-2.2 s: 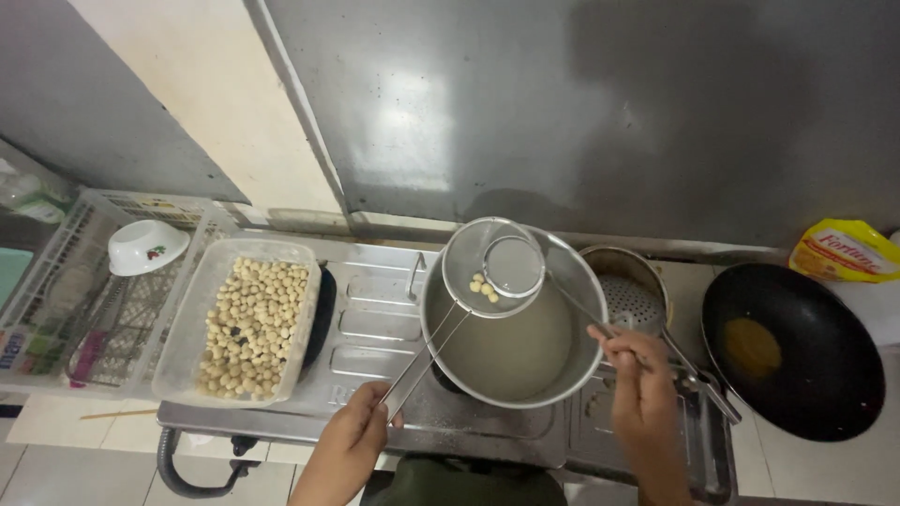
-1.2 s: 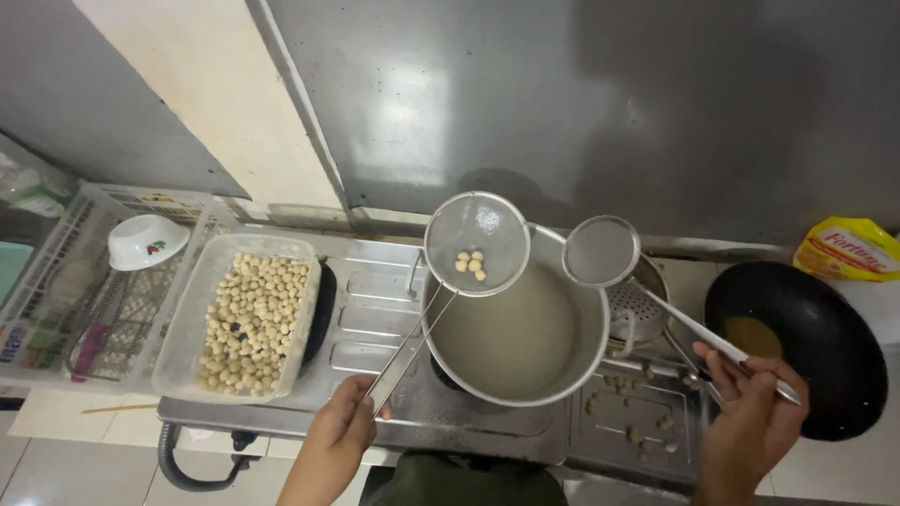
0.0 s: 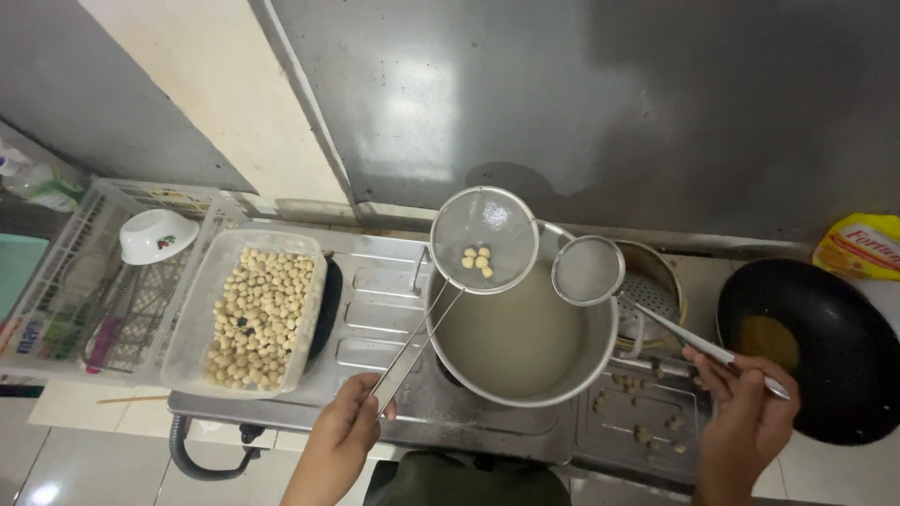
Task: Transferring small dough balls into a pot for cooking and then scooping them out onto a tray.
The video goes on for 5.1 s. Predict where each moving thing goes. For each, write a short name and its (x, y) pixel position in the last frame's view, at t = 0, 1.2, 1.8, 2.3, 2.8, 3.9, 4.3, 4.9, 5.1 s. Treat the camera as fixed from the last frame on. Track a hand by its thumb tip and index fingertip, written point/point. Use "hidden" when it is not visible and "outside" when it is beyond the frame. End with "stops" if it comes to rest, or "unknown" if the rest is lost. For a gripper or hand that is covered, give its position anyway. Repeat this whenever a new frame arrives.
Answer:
small steel mesh skimmer: (588, 270) (587, 281) (548, 291) (510, 302) (479, 351) (514, 301) (465, 332) (545, 298) (539, 282)
right hand: (757, 369)/(742, 363) (747, 371)/(733, 369) (560, 340)/(553, 320) (530, 348)/(526, 336) (534, 382)/(522, 369) (523, 362)/(508, 341) (512, 400)/(493, 380) (613, 379)/(597, 363) (593, 343)/(583, 324)

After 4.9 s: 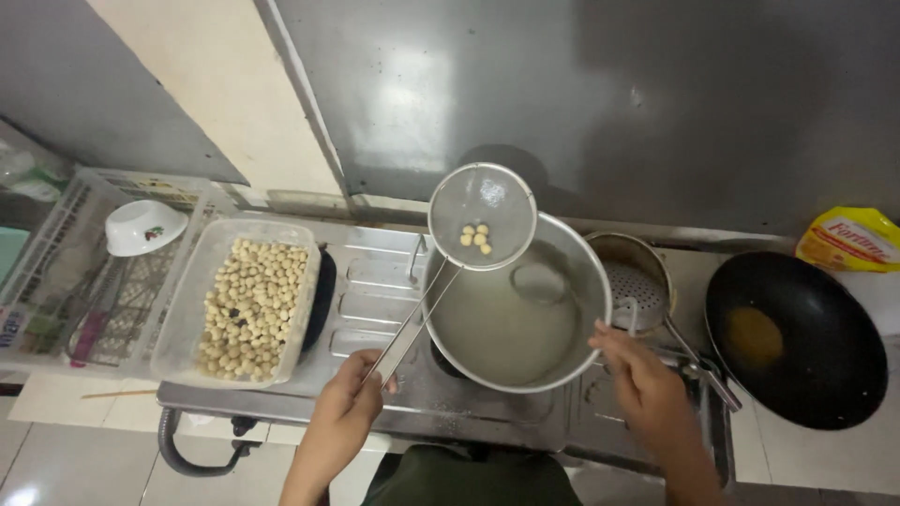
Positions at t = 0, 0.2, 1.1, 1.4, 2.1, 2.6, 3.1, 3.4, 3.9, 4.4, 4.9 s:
large wire-handled mesh strainer: (482, 221) (479, 220) (486, 213) (487, 215) (486, 209) (493, 210) (497, 218) (495, 215) (497, 207) (495, 208) (491, 214)
small steel mesh skimmer: (539, 281) (533, 265) (478, 297) (473, 337) (540, 262) (505, 279) (479, 318) (486, 335) (541, 288) (537, 265) (522, 279)
bunch of small dough balls: (477, 238) (473, 237) (482, 231) (482, 233) (481, 227) (488, 227) (490, 235) (490, 233) (491, 225) (491, 225) (486, 232)
left hand: (377, 378)/(390, 364) (382, 374)/(392, 360) (391, 366)/(402, 364) (389, 368)/(400, 362) (386, 369)/(397, 358) (381, 361)/(394, 345) (373, 366)/(387, 354) (376, 366)/(388, 353) (387, 371)/(399, 357) stops
right hand: (606, 358)/(590, 343) (586, 323)/(576, 305) (511, 371)/(497, 351) (531, 390)/(515, 371) (570, 322)/(564, 302) (515, 348)/(502, 324) (510, 395)/(498, 369) (533, 412)/(514, 384) (601, 372)/(583, 336) (554, 323)/(539, 294) (541, 377)/(518, 337)

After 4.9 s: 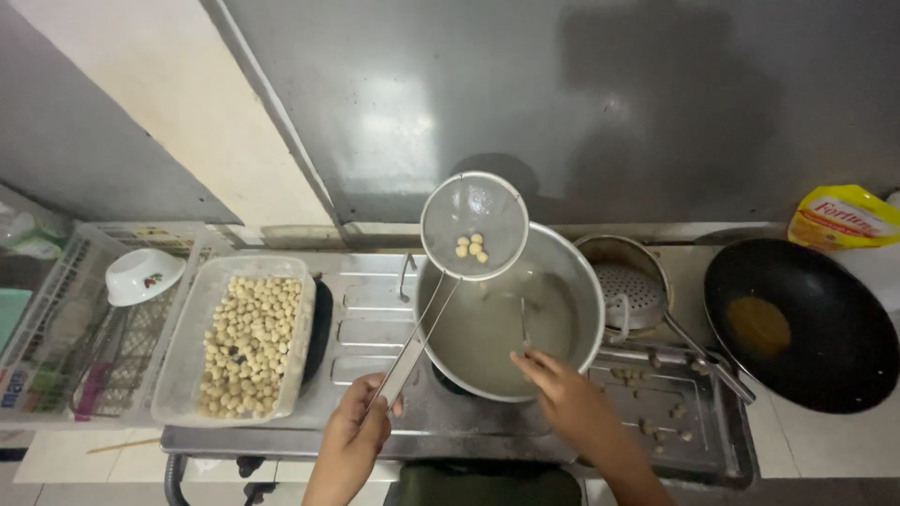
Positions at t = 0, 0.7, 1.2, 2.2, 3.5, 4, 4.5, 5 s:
large wire-handled mesh strainer: (474, 229) (473, 229) (470, 226) (472, 235) (462, 235) (466, 233) (449, 236) (454, 238)
small steel mesh skimmer: (512, 291) (492, 342) (524, 268) (501, 326) (554, 292) (556, 288) (535, 278) (511, 274)
bunch of small dough balls: (471, 247) (471, 248) (467, 245) (470, 252) (460, 253) (463, 251) (446, 255) (452, 257)
left hand: (383, 401)/(394, 382) (380, 401)/(391, 384) (374, 405)/(382, 383) (379, 410)/(387, 388) (378, 417)/(388, 395) (377, 416)/(389, 398) (367, 425)/(380, 407) (370, 430)/(382, 411)
right hand: (540, 388)/(513, 349) (546, 419)/(516, 390) (579, 351)/(560, 329) (542, 400)/(523, 376) (688, 359)/(675, 350) (693, 357)/(684, 350) (618, 348)/(605, 341) (539, 325)/(524, 307)

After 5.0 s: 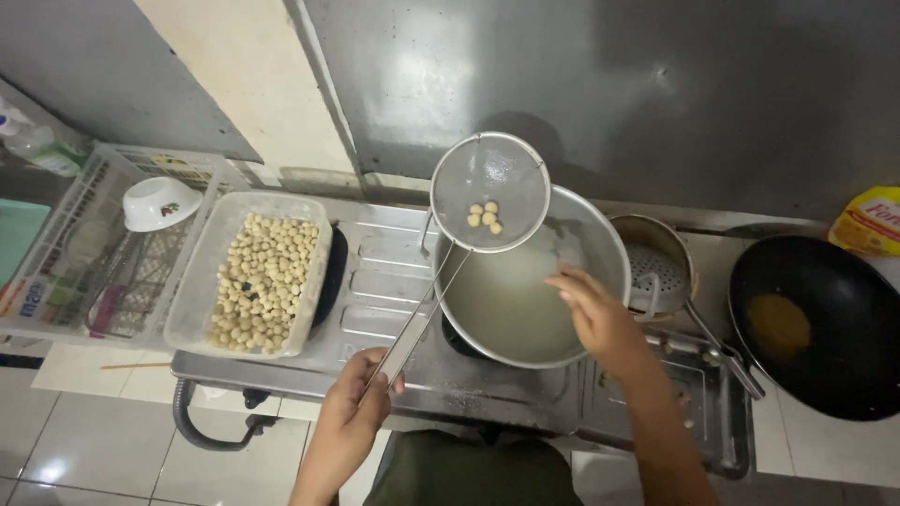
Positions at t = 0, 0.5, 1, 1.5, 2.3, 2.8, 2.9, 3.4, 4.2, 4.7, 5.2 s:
large wire-handled mesh strainer: (489, 197) (498, 200) (502, 200) (499, 199) (493, 200) (499, 204) (498, 203) (497, 205) (498, 206) (503, 220) (502, 238)
small steel mesh skimmer: (543, 242) (522, 282) (509, 319) (555, 269) (567, 273) (565, 270) (563, 267) (541, 292) (516, 321) (568, 277) (539, 196)
bunch of small dough balls: (485, 216) (492, 219) (497, 220) (494, 219) (488, 220) (493, 223) (491, 222) (490, 224) (493, 225) (494, 238) (501, 252)
single dough ball: hidden hidden hidden hidden hidden hidden hidden hidden (505, 339) (552, 289) (526, 222)
right hand: (565, 297)/(552, 277) (537, 365)/(514, 338) (555, 400)/(528, 377) (676, 362)/(653, 357) (693, 351)/(675, 344) (691, 343)/(676, 337) (691, 340)/(674, 334) (639, 343)/(624, 339) (684, 333)/(659, 334) (782, 305)/(760, 302) (663, 264)/(648, 257)

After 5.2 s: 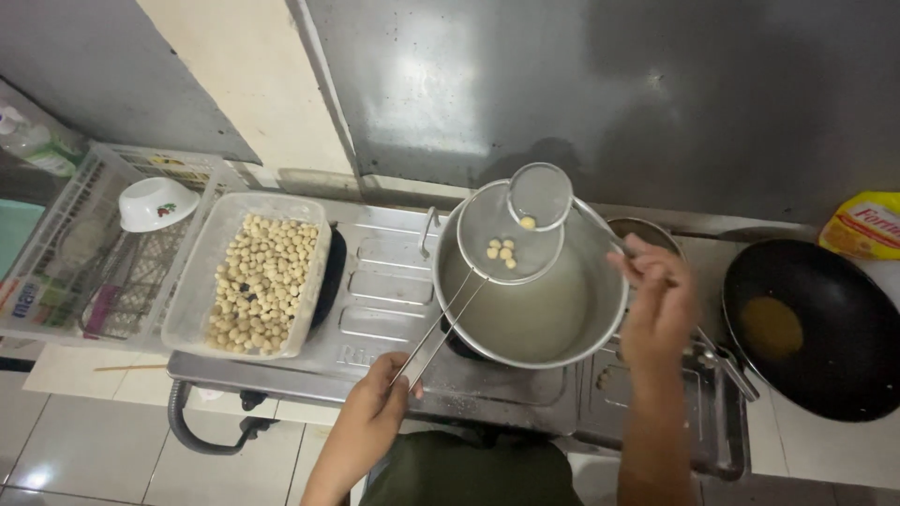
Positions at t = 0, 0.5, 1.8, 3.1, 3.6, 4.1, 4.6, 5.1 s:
large wire-handled mesh strainer: (503, 238) (503, 229) (502, 203) (499, 221) (508, 222) (498, 208) stops
small steel mesh skimmer: (540, 197) (545, 193) (529, 334) (529, 201) (484, 181) (595, 219) (614, 253) (616, 213)
bunch of small dough balls: (502, 252) (498, 244) (496, 219) (498, 234) (497, 232) (490, 221) stops
single dough ball: (527, 222) (501, 228) (496, 204) hidden hidden hidden hidden hidden
single dough ball: hidden hidden hidden (516, 221) (486, 221) (477, 210) stops
right hand: (661, 264)/(646, 257) (680, 302)/(653, 287) (642, 350)/(626, 352) (723, 238)/(701, 234) (612, 260)/(597, 249) (804, 356)/(791, 341) (802, 374)/(791, 368) (749, 375)/(742, 367)

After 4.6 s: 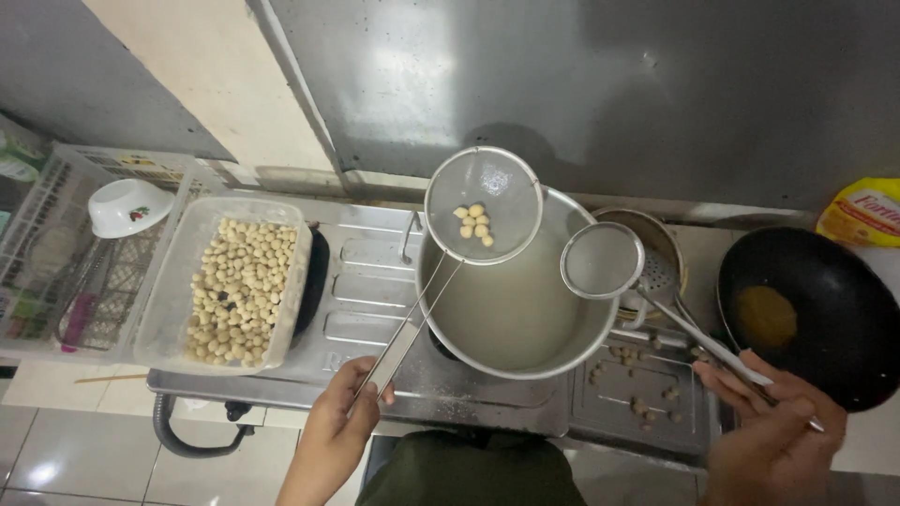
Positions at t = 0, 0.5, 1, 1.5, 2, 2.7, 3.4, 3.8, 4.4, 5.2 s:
large wire-handled mesh strainer: (484, 209) (484, 211) (488, 221) (494, 225) (556, 215) (758, 379) (673, 369) (700, 369) (699, 359) (707, 353)
small steel mesh skimmer: (602, 260) (603, 218) (554, 213) (561, 224) (678, 249) (838, 459) (720, 413) (713, 419) (706, 384) (706, 393)
bunch of small dough balls: (475, 225) (477, 226) (482, 236) (490, 238) (557, 231) (762, 394) (683, 410) (706, 430) stops
single dough ball: (461, 212) (462, 215) (467, 224) (475, 225) (534, 217) (731, 365) hidden hidden hidden hidden
left hand: (375, 391)/(387, 372) (377, 388)/(388, 369) (383, 391)/(392, 370) (384, 385)/(396, 374) (407, 368)/(421, 352) (561, 413)/(568, 407) (557, 418)/(567, 398) (571, 415)/(582, 397) stops
right hand: (797, 395)/(785, 385) (741, 394)/(734, 382) (655, 380)/(644, 363) (654, 381)/(641, 375) (815, 473)/(799, 453) outside (728, 499)/(710, 484) outside/(696, 490) (724, 436)/(722, 428) (720, 492)/(707, 480)

